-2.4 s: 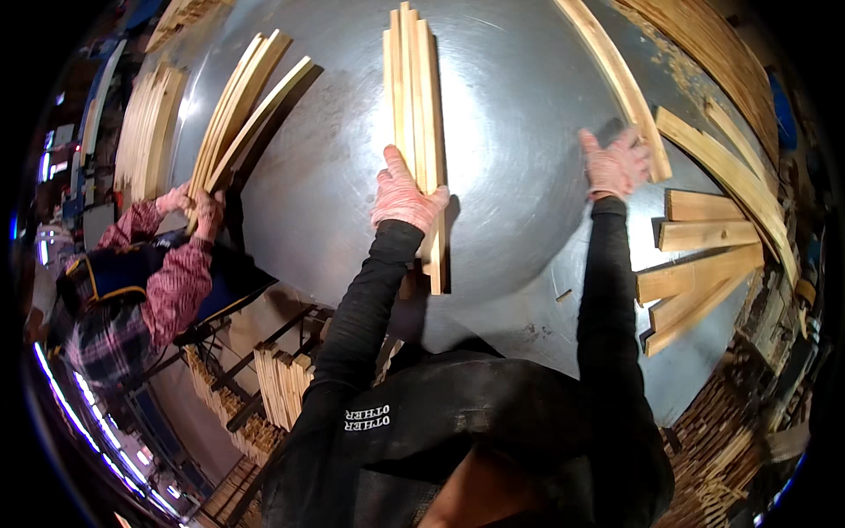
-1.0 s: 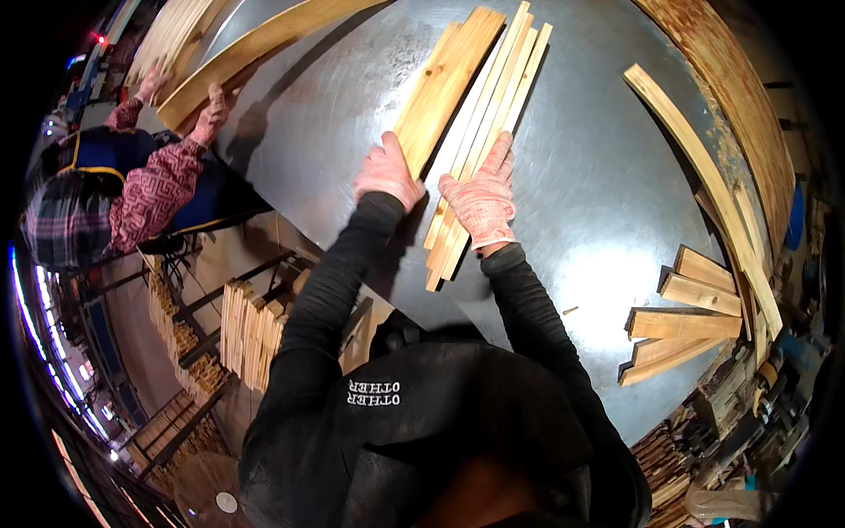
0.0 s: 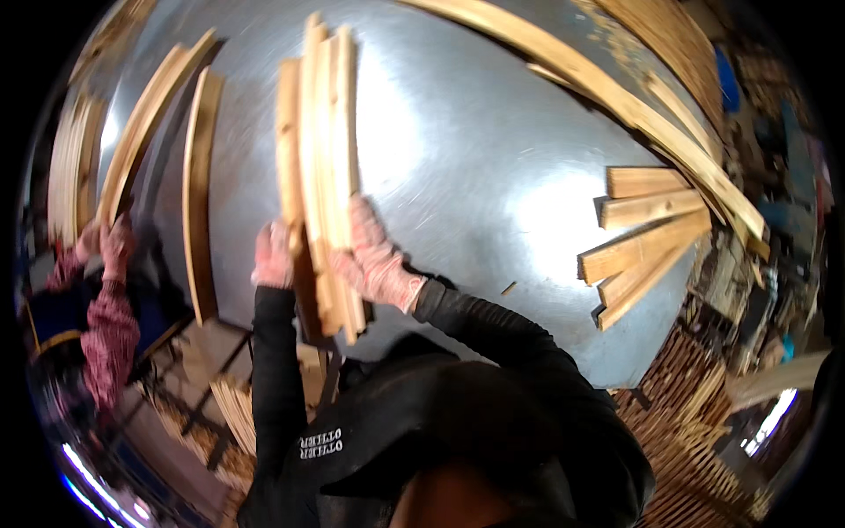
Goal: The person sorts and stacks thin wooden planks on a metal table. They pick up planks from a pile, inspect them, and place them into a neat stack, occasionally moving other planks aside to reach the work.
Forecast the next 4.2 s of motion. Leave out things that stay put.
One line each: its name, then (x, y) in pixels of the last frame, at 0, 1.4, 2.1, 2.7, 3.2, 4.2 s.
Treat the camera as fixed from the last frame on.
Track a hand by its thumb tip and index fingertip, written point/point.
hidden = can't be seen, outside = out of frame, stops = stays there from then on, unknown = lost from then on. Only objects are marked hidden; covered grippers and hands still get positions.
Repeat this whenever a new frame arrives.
bundle of pale wooden planks: (330, 178) (181, 106) stops
pair of golden wooden planks: (291, 185) (340, 201) hidden hidden hidden hidden
small stack of wooden planks: hidden (495, 137) (483, 91) (407, 121) (340, 125) (395, 137)
wooden plank: hidden (618, 124) (618, 124) (409, 116) (358, 117) hidden
wooden plank: hidden (677, 168) (566, 96) (489, 169) (406, 172) (424, 151)
long wooden plank: hidden hidden (647, 129) (647, 129) (617, 95) (437, 152)
left hand: (299, 228)/(286, 218) (482, 228)/(472, 223) (464, 159)/(461, 146) (441, 192)/(424, 172) (360, 219)/(342, 202) (429, 227)/(368, 181)
right hand: (336, 260)/(356, 205) (481, 270)/(512, 232) (538, 113)/(571, 83) (475, 222)/(500, 174) (639, 141)/(631, 127) (416, 57)/(423, 48)

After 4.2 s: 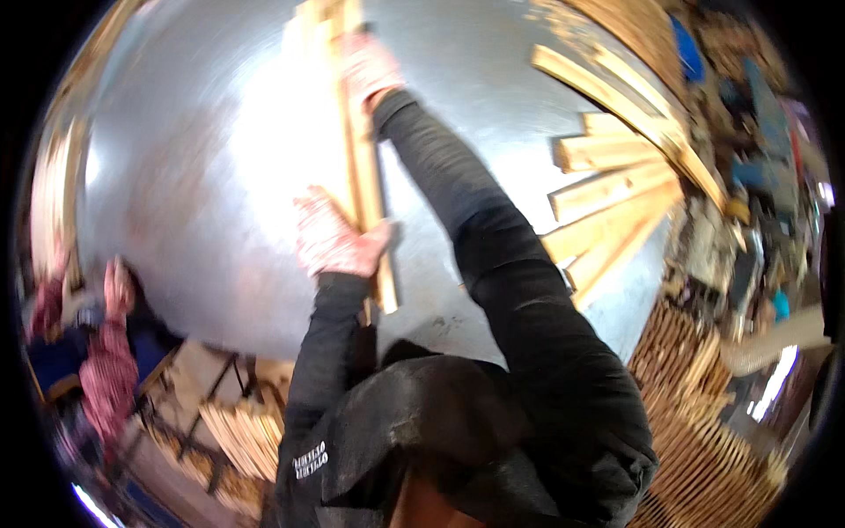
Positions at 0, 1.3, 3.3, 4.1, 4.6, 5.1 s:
long golden wooden plank: hidden (597, 54) (261, 154) (272, 232) (279, 237) (269, 218)
pale wooden plank: hidden hidden (415, 288) (415, 288) (430, 255) (375, 218)
thin wooden plank: hidden (604, 170) (402, 317) stops
wooden plank with dark knot: (610, 189) (617, 194) (476, 260) stops
tan wooden plank: (627, 251) (624, 228) (507, 252) (537, 222) (542, 230) (542, 230)
reddish wooden plank: (607, 224) (611, 221) (463, 292) stops
left hand: (371, 226)/(303, 191) (567, 222)/(561, 170) (237, 236)/(196, 193) (267, 291)/(299, 260) (302, 306)/(328, 296) (294, 280)/(297, 266)
right hand: (338, 66)/(346, 56) (617, 213)/(610, 212) (483, 198)/(517, 164) (534, 270)/(574, 240) (490, 331)/(502, 293) (415, 241)/(416, 217)

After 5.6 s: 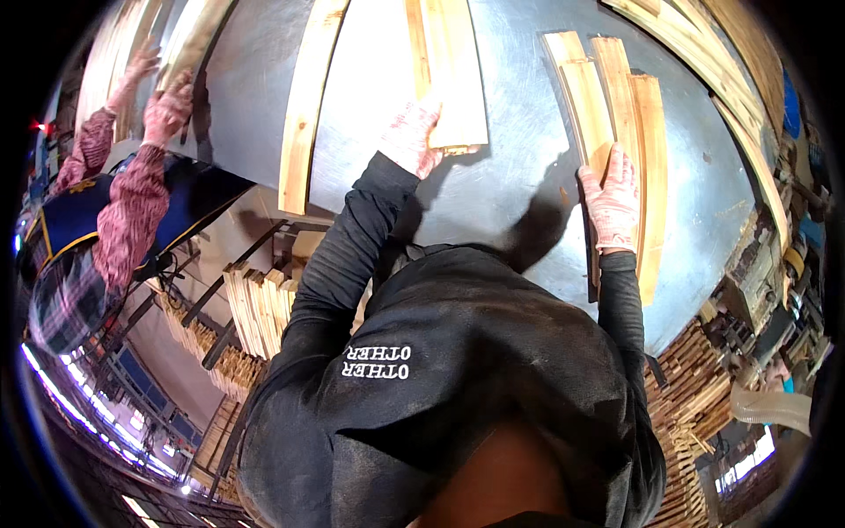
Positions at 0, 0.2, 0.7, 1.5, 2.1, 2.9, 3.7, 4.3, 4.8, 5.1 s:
long golden wooden plank: (422, 66) (413, 73) (496, 24) hidden hidden hidden hidden hidden hidden hidden
thin wooden plank: (590, 145) (594, 145) (642, 316) (586, 360) (526, 379) hidden hidden hidden hidden hidden
wooden plank with dark knot: (599, 178) (599, 178) (599, 178) (593, 212) (575, 157) (650, 276) (503, 111) (506, 85) (456, 27) (433, 13)
wooden plank: hidden hidden hidden hidden hidden (691, 199) (578, 131) (523, 122) (454, 65) (450, 39)
tan wooden plank: (651, 178) (651, 178) (651, 178) (651, 178) (651, 178) (651, 178) (651, 178) (630, 170) (633, 180) (658, 171)
reddish wooden plank: (623, 125) (623, 125) (623, 125) (623, 125) (623, 125) (623, 125) (623, 125) (623, 125) (604, 166) (606, 163)
left hand: (423, 100)/(446, 99) (422, 134)/(423, 118) (496, 165)/(519, 133) (549, 157)/(599, 154) (536, 129)/(589, 117) (652, 241)/(647, 196) (503, 125)/(491, 119) (520, 105)/(513, 93) (443, 75)/(411, 36) (416, 108)/(389, 57)
right hand: (582, 172)/(617, 144) (583, 159)/(613, 128) (626, 297)/(647, 277) (583, 345)/(578, 343) (516, 364)/(512, 363) (573, 341)/(597, 293) (548, 197)/(562, 171) (622, 241)/(657, 231) (599, 267)/(630, 248) (625, 260)/(660, 243)

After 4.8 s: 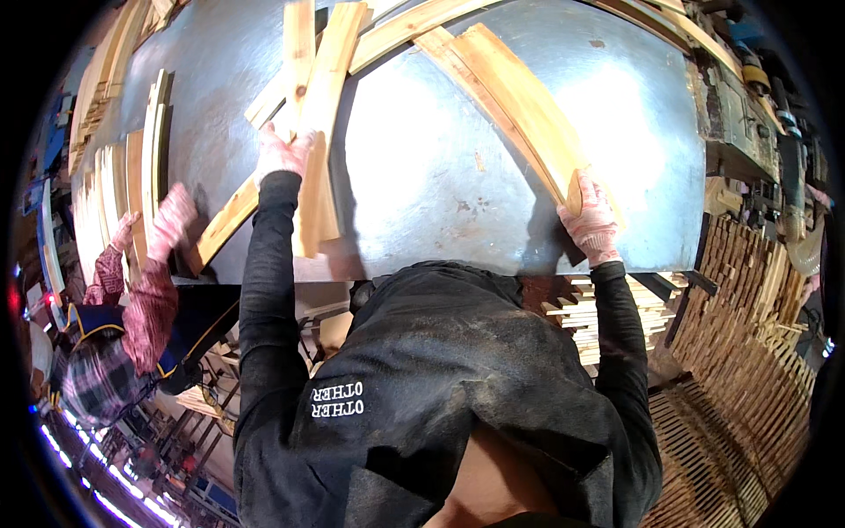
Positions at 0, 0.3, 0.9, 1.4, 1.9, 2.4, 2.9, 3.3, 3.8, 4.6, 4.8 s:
wooden plank with dark knot: (298, 99) (281, 99) (405, 134) (398, 131) (398, 131) (404, 105) (404, 86) (420, 109) (406, 105) (379, 135) (329, 136)
wooden plank: (323, 125) (310, 109) (373, 141) (370, 129) (371, 114) (253, 106) (234, 108) (226, 127) stops
tan wooden plank: (539, 112) (553, 86) (579, 138) (498, 106) (384, 111) (263, 102) (244, 106) (238, 122) stops
knotty golden wooden plank: (416, 22) (416, 22) (416, 22) (416, 22) (416, 22) (416, 22) (416, 22) (416, 22) (416, 22) (406, 20) (397, 36)
long tan wooden plank: hidden hidden hidden hidden outside outside outside outside outside (378, 72) (320, 84)
left hand: (319, 138)/(284, 124) (321, 174)/(279, 149) (358, 180)/(371, 173) (318, 142)/(394, 128) (367, 148)/(377, 132) (252, 139)/(241, 132) (243, 140)/(216, 135) (363, 15)/outside (296, 94)/(292, 77) (400, 187)/(386, 152) (362, 200)/(344, 169)
right hand: (560, 210)/(578, 173) (579, 187)/(603, 148) (596, 238)/(619, 199) (497, 237)/(498, 197) (367, 187)/(393, 139) (418, 153)/(442, 116) (429, 182)/(455, 130) (493, 193)/(493, 145) (459, 175)/(468, 112) (418, 66)/(429, 26) (409, 60)/(393, 12)

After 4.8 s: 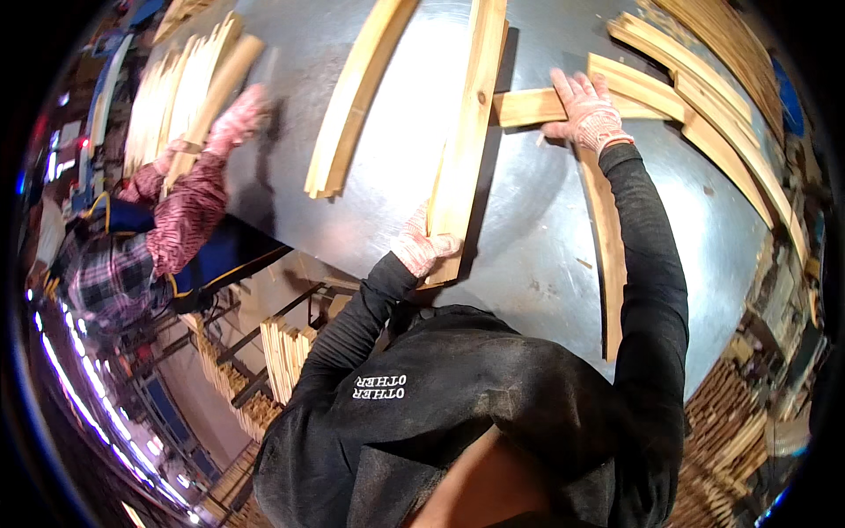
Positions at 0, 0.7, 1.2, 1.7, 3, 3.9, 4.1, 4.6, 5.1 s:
wooden plank with dark knot: (456, 165) (449, 144) (440, 172) (377, 133) (501, 128) (462, 150) (449, 131) (449, 124) (449, 124)
knotty golden wooden plank: (561, 106) (529, 212) (509, 223) (416, 142) (408, 123) hidden hidden hidden hidden
pair of tan wooden planks: hidden (662, 125) (616, 112) (570, 131) (528, 156) (450, 120) (489, 135) (467, 140) (467, 140)
pale wooden plank: hidden (683, 172) (683, 172) (683, 172) (683, 172) (684, 172) (683, 182) (564, 92) (335, 55)
very long wooden plank: hidden hidden hidden hidden (701, 95) (701, 95) (701, 95) (701, 95) (658, 75)
left hand: (459, 240)/(451, 198) (423, 271)/(434, 248) (408, 291)/(421, 256) (392, 234)/(379, 215) (518, 203)/(467, 150) (418, 218)/(415, 197) (444, 224)/(430, 207) (533, 211)/(524, 181) (328, 140)/(304, 135)
right hand: (552, 123)/(559, 70) (435, 204)/(440, 178) (634, 131)/(630, 82) (571, 82)/(564, 93) (531, 71)/(541, 74) (642, 172)/(661, 136) (644, 172)/(663, 137) (641, 20)/(573, 3) (667, 109)/(682, 68)

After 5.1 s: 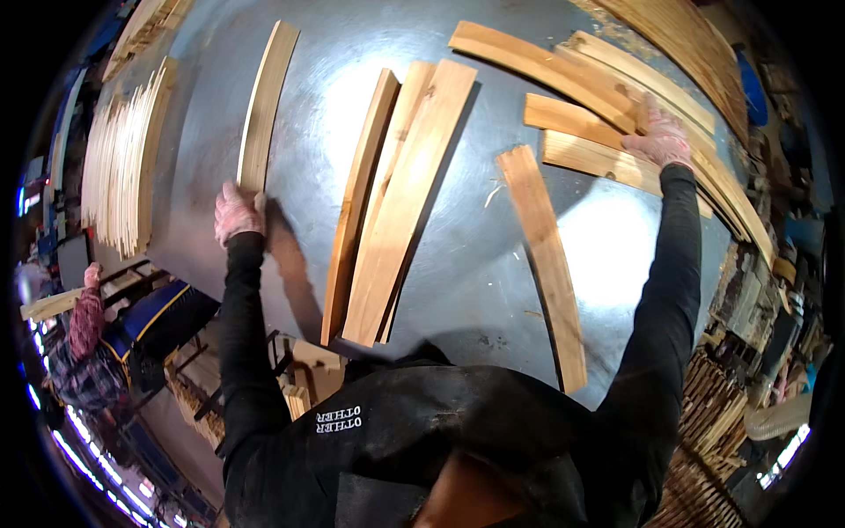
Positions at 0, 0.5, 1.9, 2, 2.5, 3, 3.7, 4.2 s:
pair of tan wooden planks: (409, 198) (396, 184) (345, 205) (345, 210) (322, 215) (312, 171) (138, 177) (138, 177)
pale wooden plank: (261, 119) (216, 189) (216, 189) (216, 189) (216, 189) (216, 189) hidden hidden
very long wooden plank: (621, 106) (549, 147) (597, 147) stops
wooden plank with round knot: hidden (419, 207) (382, 213) (382, 213) (382, 213) (382, 213) (382, 213) (347, 189)
tan wooden plank: hidden hidden (444, 220) (403, 221) (310, 238) (330, 173) (160, 157) hidden
golden wooden plank: hidden hidden (500, 208) (500, 202) (497, 165) (364, 169) (258, 154) (283, 185)
left hand: (267, 202)/(243, 197) (386, 277)/(336, 223) (332, 272)/(301, 236) (335, 278)/(300, 239) (313, 280)/(303, 240) (262, 227)/(298, 211) (294, 265)/(301, 249) (305, 277)/(301, 266)
right hand: (627, 141)/(647, 94) (551, 154)/(558, 140) (538, 62)/(524, 83) (475, 69)/(462, 83) (512, 265)/(540, 223) (366, 226)/(359, 213) (290, 224)/(312, 196) (330, 200)/(370, 159)

